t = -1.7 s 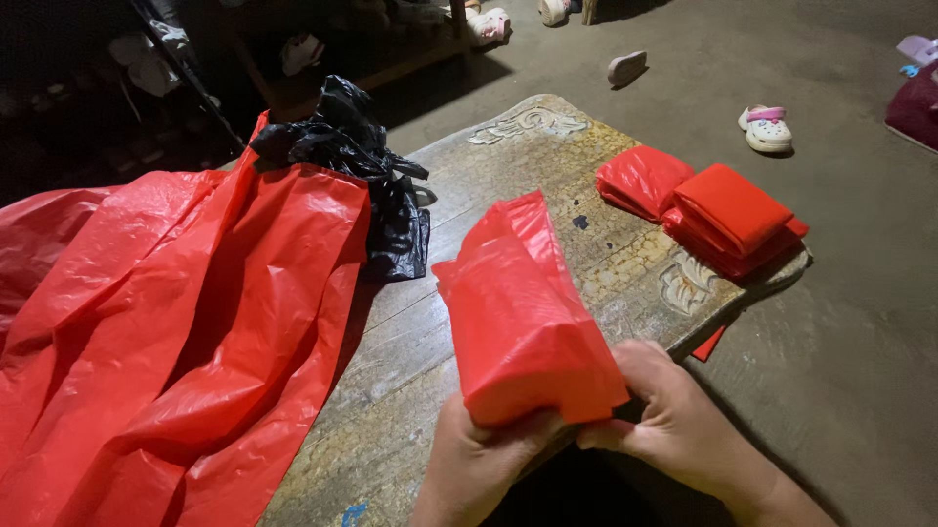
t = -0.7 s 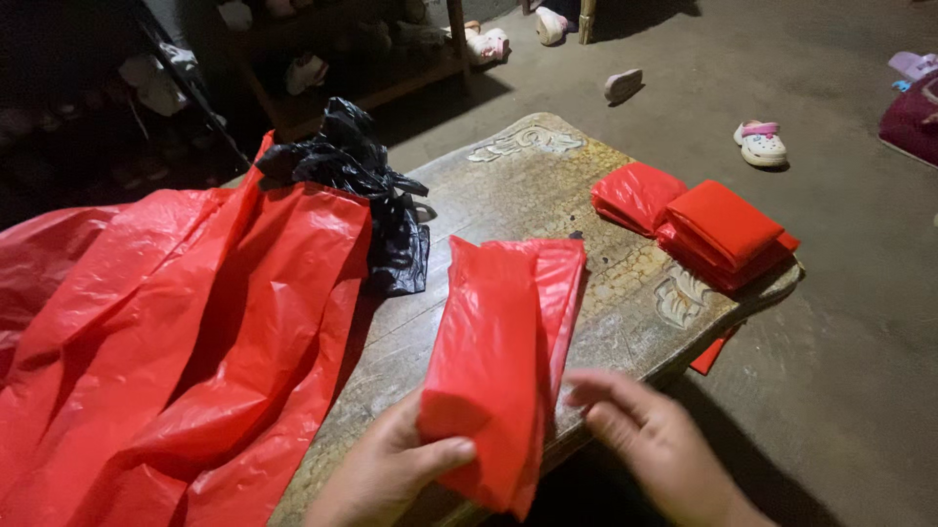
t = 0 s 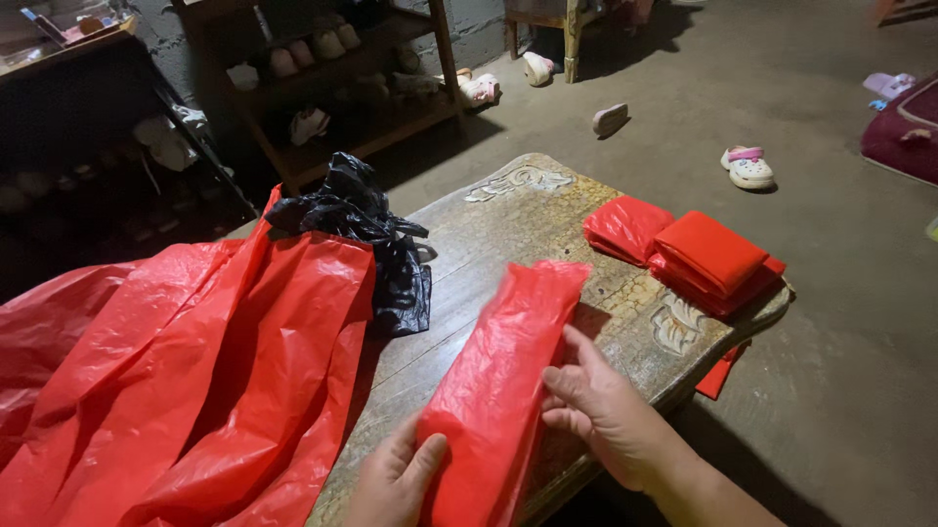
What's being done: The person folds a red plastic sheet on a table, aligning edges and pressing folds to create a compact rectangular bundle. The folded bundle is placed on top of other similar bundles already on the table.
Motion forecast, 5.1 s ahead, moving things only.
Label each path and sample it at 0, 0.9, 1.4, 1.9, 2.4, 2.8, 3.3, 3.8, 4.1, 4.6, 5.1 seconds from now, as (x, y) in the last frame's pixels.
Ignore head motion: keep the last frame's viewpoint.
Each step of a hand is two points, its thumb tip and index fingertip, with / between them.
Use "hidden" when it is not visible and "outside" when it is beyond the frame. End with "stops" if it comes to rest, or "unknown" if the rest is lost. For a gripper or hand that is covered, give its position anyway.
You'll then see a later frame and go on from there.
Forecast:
folded red plastic bag: (501, 392) (490, 404) (481, 411) (478, 418) (478, 446) (466, 445) (462, 439) (450, 426) (430, 424) (428, 417) (413, 405)
left hand: (442, 438)/(455, 412) (423, 475)/(413, 488) (416, 488)/(408, 499) (415, 502)/(407, 512) (422, 513)/(406, 506) outside/(385, 521) outside outside outside/(466, 491) (497, 497)/(444, 467) (400, 481)/(373, 436)
right hand: (550, 365)/(549, 327) (518, 373)/(502, 319) (487, 366)/(468, 315) (477, 343)/(459, 309) (476, 353)/(458, 316) (479, 349)/(460, 312) (477, 349)/(462, 313) (477, 342)/(471, 303) (477, 340)/(477, 297) (475, 342)/(474, 299) (458, 381)/(430, 333)

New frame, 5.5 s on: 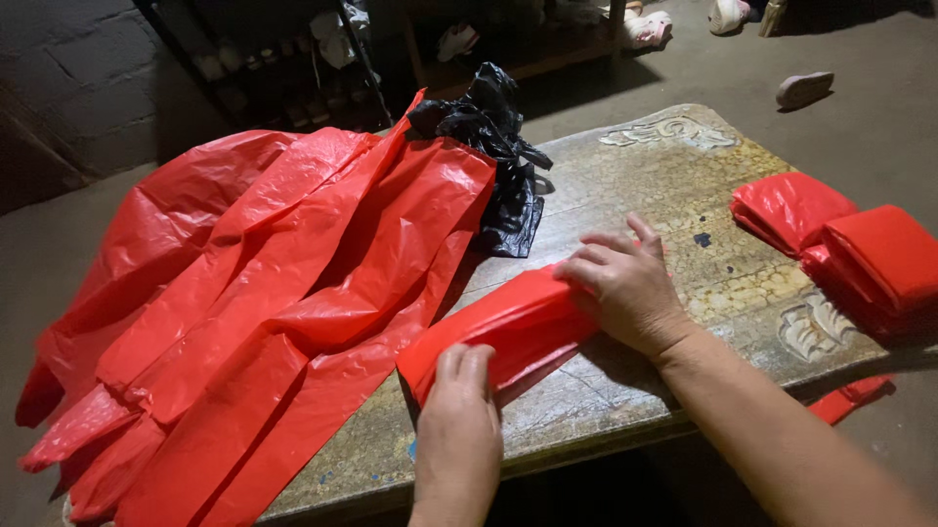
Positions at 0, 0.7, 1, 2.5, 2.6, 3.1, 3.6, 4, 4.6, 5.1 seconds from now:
folded red plastic bag: (513, 322) (518, 317) (514, 313) (509, 334) (508, 332) (507, 350) (544, 331) (575, 314) (615, 308) (583, 313)
left hand: (479, 380)/(481, 347) (492, 397)/(492, 367) (544, 356)/(534, 365) (488, 381)/(477, 394) (491, 398)/(482, 417) (385, 420)/(381, 395) (444, 372)/(452, 378) (526, 380)/(539, 370) (563, 363)/(578, 366) (514, 349)/(531, 346)
right hand: (565, 286)/(555, 270) (554, 289)/(541, 279) (556, 299)/(539, 288) (529, 318)/(521, 275) (530, 319)/(523, 276) (519, 324)/(512, 273) (526, 452)/(511, 423) (600, 375)/(582, 352) (615, 389)/(607, 381) (623, 366)/(587, 341)

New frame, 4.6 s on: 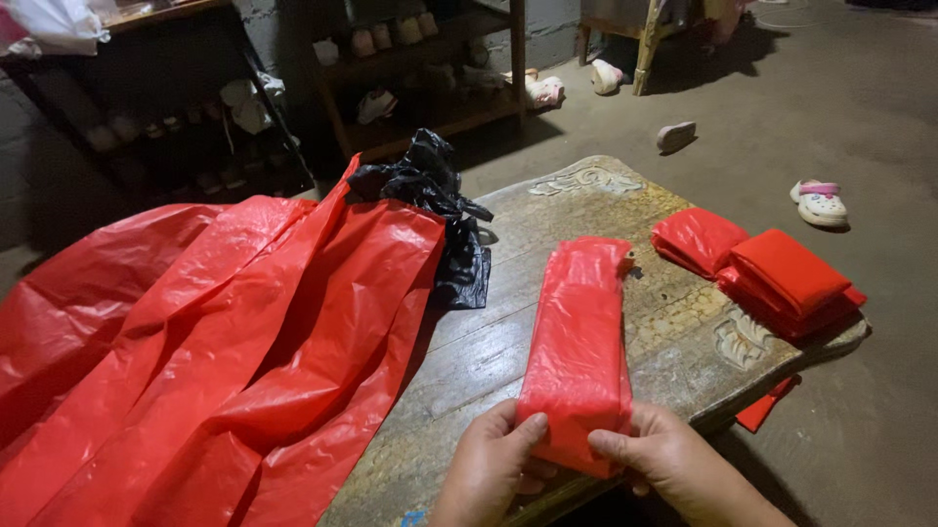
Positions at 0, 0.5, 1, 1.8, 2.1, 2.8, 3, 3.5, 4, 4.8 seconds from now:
folded red plastic bag: (580, 351) (552, 360) (520, 383) (505, 389) (498, 395) (486, 402) (485, 403) (489, 400) (480, 400) (452, 424)
left hand: (543, 414)/(556, 415) (491, 407)/(505, 401) (442, 426)/(447, 439) (550, 445)/(505, 350) (525, 459)/(487, 371) (496, 465)/(458, 382) (496, 469)/(458, 387) (492, 478)/(456, 392) (495, 476)/(459, 397) (523, 424)/(471, 366)
right hand: (595, 433)/(584, 425) (603, 409)/(561, 389) (610, 322)/(583, 314) (632, 330)/(624, 313) (605, 337)/(607, 302) (590, 346)/(584, 303) (590, 341)/(583, 307) (588, 336)/(589, 313) (550, 319)/(537, 270) (502, 377)/(485, 333)

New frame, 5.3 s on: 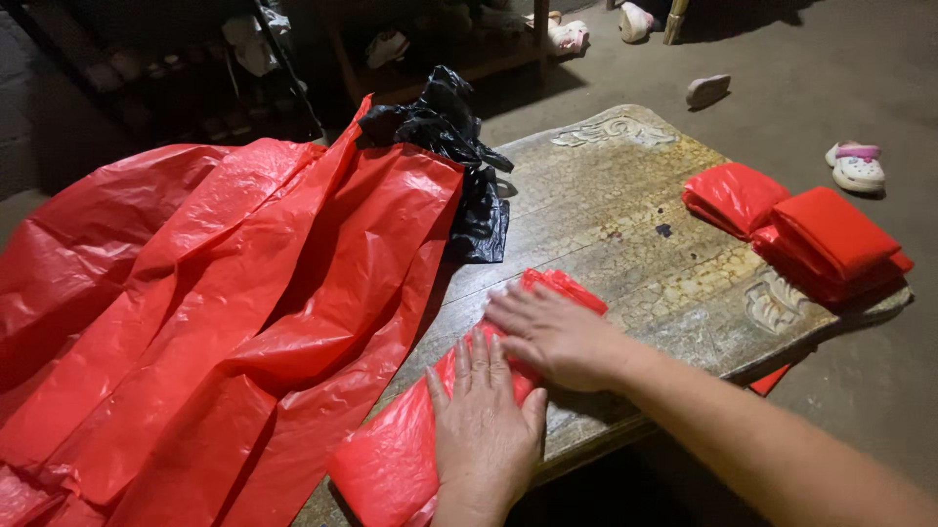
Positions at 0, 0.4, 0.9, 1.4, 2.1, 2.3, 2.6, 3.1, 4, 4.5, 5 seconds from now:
folded red plastic bag: (462, 392) (461, 405) (481, 390) (494, 406) (553, 396) (551, 391) (550, 383) (550, 392) (547, 377) (535, 338) (537, 334)
left hand: (539, 393)/(491, 334) (542, 395)/(488, 332) (350, 396)/(351, 386) (408, 467)/(413, 471) (542, 519)/(548, 488) (557, 524)/(589, 490) (559, 512)/(594, 500) outside/(495, 475) (541, 479)/(563, 443) (526, 386)/(506, 364) (534, 386)/(497, 344)
right hand: (501, 346)/(483, 304) (527, 309)/(513, 265) (486, 362)/(466, 318) (494, 373)/(461, 330) (494, 358)/(479, 311) (494, 363)/(475, 314) (493, 365)/(473, 317) (490, 365)/(470, 316) outside/(586, 429) (580, 387)/(566, 348) (588, 408)/(556, 366)

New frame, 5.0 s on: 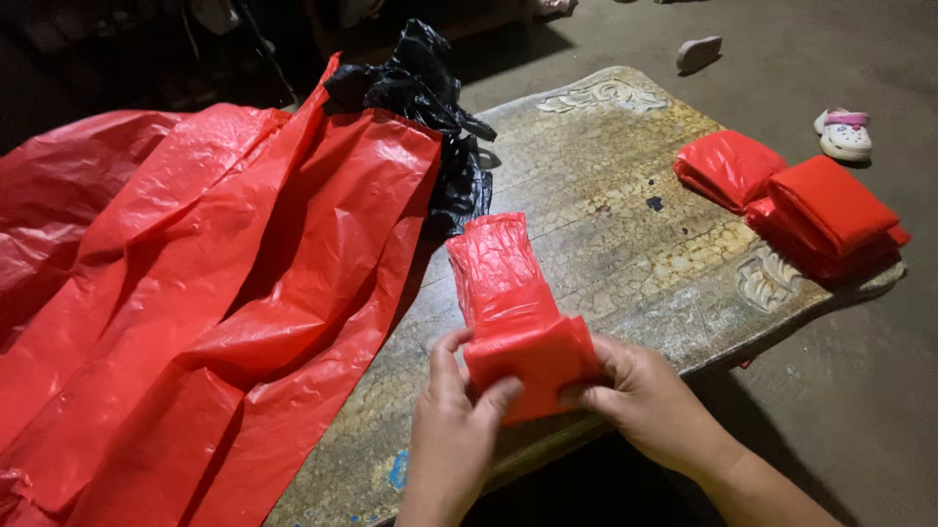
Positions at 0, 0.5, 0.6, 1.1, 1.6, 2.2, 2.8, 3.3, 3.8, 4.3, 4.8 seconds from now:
folded red plastic bag: (519, 322) (514, 321) (511, 317) (500, 295) (491, 287) (510, 315) (511, 305) (500, 300) (497, 308) (504, 311) (497, 300)
left hand: (515, 379)/(476, 334) (505, 348)/(455, 309) (504, 341)/(452, 296) (556, 368)/(526, 309) (541, 381)/(514, 312) (541, 436)/(510, 313) (477, 303)/(484, 300) (479, 290)/(432, 249) (529, 310)/(514, 256) (498, 314)/(492, 261) (423, 266)/(419, 238)
right hand: (571, 399)/(539, 356) (554, 344)/(572, 285) (554, 341)/(571, 279) (551, 339)/(561, 294) (529, 388)/(528, 311) (549, 415)/(515, 335) (541, 314)/(524, 261) (518, 291)/(540, 248) (502, 311)/(512, 245) (494, 317)/(511, 259) (455, 309)/(455, 260)

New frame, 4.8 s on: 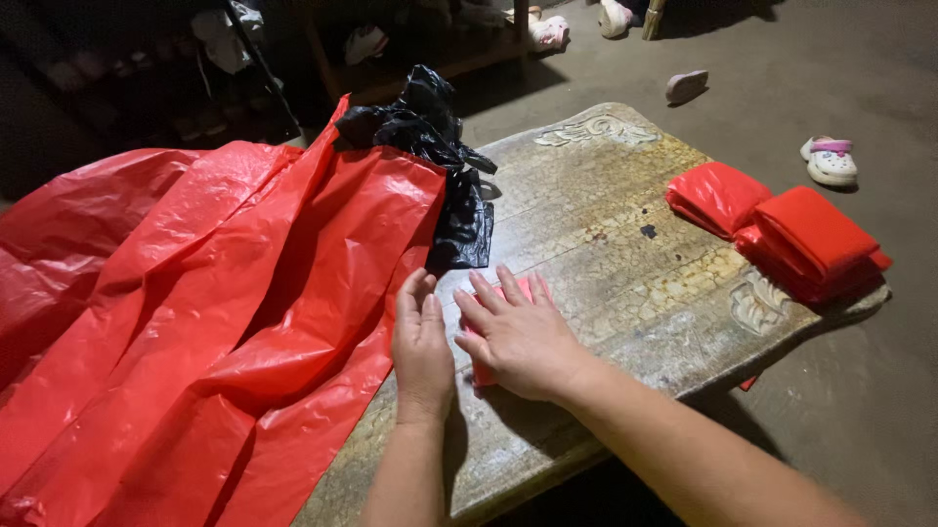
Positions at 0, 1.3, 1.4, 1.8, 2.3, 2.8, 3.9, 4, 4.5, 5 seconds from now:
folded red plastic bag: (504, 331) (519, 362) (496, 361) (515, 327) (687, 187) (693, 188) (713, 181) (713, 181) (713, 181) hidden
left hand: (432, 298)/(427, 271) (504, 318)/(485, 278) (455, 305)/(444, 268) (460, 337)/(445, 306) (471, 370)/(471, 344) (472, 384)/(471, 354) (499, 375)/(493, 344) (511, 371)/(505, 338) (526, 370)/(523, 339) (539, 388)/(541, 367)
right hand: (463, 340)/(462, 291) (507, 285)/(491, 257) (490, 384)/(486, 305) (563, 358)/(518, 329) (714, 178)/(692, 158) (707, 223)/(701, 158) (738, 247)/(779, 199) (738, 249)/(783, 198) (538, 357)/(543, 287) (468, 385)/(458, 335)

